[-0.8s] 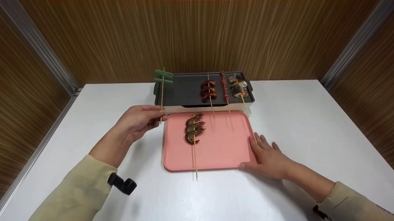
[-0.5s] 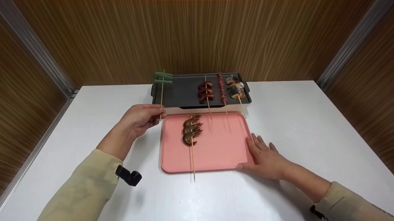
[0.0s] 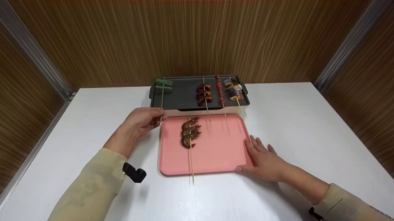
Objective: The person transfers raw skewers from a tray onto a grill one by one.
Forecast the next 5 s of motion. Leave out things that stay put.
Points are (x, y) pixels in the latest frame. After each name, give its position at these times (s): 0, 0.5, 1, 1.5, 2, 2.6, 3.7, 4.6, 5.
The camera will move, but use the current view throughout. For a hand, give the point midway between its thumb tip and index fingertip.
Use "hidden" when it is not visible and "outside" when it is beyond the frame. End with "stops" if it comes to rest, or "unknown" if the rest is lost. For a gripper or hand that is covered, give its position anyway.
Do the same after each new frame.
left hand: (169, 111) (170, 112) (168, 113) (166, 121) (168, 137) (186, 159) (197, 167) (197, 165) (196, 164)

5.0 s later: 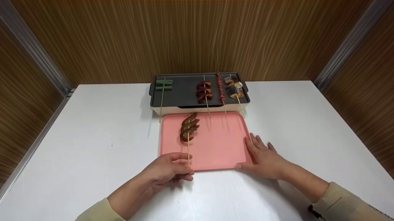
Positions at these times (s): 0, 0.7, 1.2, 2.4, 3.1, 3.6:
raw shrimp skewer: (189, 130) (186, 129) (188, 124) (182, 85) (184, 90) (184, 92)
left hand: (196, 161) (192, 163) (191, 161) (189, 115) (192, 111) (192, 112)

